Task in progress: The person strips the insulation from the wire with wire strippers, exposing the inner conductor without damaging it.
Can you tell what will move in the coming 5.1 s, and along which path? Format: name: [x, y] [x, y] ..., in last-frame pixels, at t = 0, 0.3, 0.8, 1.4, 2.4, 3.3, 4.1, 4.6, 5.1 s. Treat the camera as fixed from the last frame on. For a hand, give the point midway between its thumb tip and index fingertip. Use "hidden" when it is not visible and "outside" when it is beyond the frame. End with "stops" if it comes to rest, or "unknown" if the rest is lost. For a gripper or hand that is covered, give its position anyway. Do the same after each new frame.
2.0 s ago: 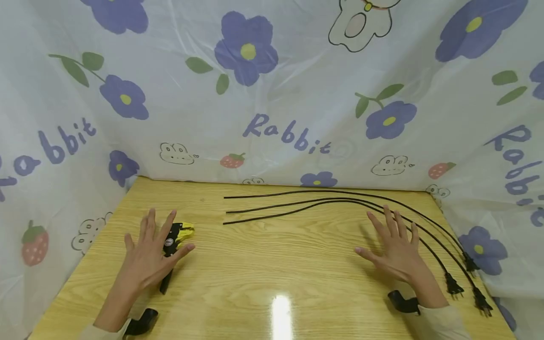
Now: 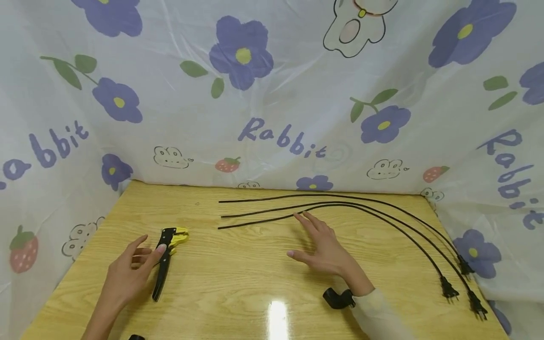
yellow and black wire stripper: [162, 250] [162, 250] [162, 250] [161, 251] [163, 249] [164, 250] [167, 250] [171, 249] [177, 246]
left hand: [150, 239] [153, 245] [159, 253] [158, 256] [159, 254] [160, 255] [167, 257] [173, 253] [185, 253]

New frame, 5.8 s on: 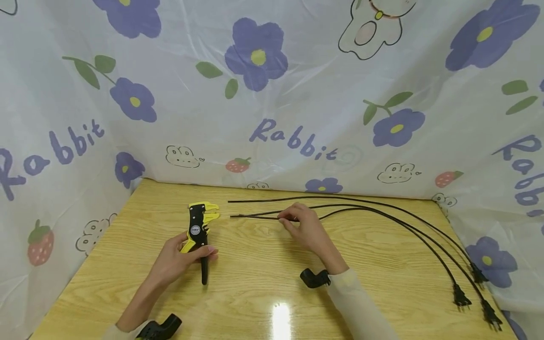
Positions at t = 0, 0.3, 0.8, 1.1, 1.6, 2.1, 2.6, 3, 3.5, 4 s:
yellow and black wire stripper: [196, 233] [204, 233] [214, 235] [221, 234] [233, 227] [239, 229] [244, 230] [245, 231] [248, 233] [250, 234]
black power cord with plug: [372, 211] [372, 211] [376, 212] [378, 212] [382, 212] stops
left hand: [205, 239] [213, 240] [223, 239] [230, 239] [241, 237] [248, 240] [252, 241] [254, 243] stops
right hand: [271, 219] [274, 216] [280, 214] [283, 215] [295, 214] [300, 213] [298, 212] [297, 213] stops

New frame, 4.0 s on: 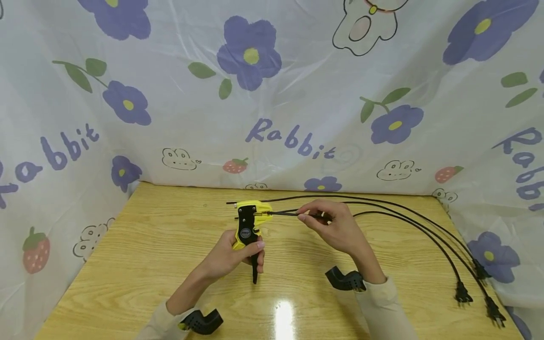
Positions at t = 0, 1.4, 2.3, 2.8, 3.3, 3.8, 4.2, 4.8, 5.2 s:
left hand: [256, 246] [257, 247] [260, 252] [260, 256] [259, 258] [258, 257] stops

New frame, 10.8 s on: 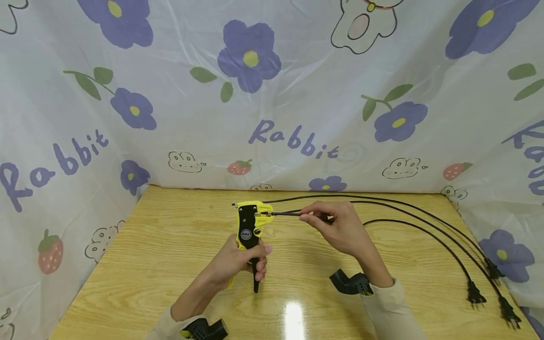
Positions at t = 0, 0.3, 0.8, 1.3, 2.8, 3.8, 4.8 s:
yellow and black wire stripper: [247, 237] [246, 237] [247, 237] [246, 237] [237, 234] [212, 230] [205, 246]
black power cord with plug: [393, 221] [393, 221] [393, 221] [394, 221] [401, 221] [412, 217] [390, 207]
left hand: [260, 253] [259, 253] [259, 253] [259, 253] [249, 246] [229, 237] [221, 250]
right hand: [293, 217] [293, 217] [294, 217] [294, 217] [306, 212] [316, 210] [287, 223]

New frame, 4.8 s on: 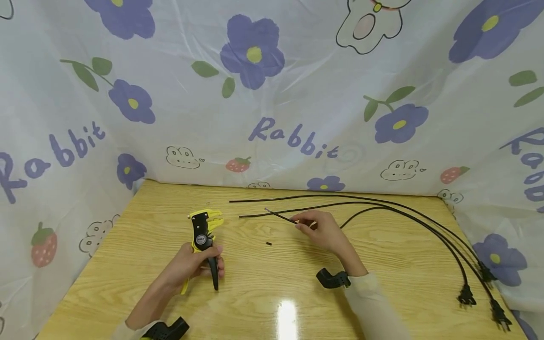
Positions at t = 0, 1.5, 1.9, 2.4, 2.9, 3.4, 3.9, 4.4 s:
yellow and black wire stripper: [202, 243] [202, 256] [205, 256] [206, 252] [208, 247] [216, 240] [223, 232] [235, 224]
black power cord with plug: [385, 207] [385, 207] [384, 205] [386, 205] [390, 205] [392, 206] [394, 207] [397, 207]
left hand: [218, 247] [216, 266] [219, 267] [220, 263] [222, 256] [228, 250] [237, 241] [246, 234]
right hand: [285, 222] [270, 212] [270, 217] [273, 215] [273, 217] [280, 214] [286, 212] [293, 211]

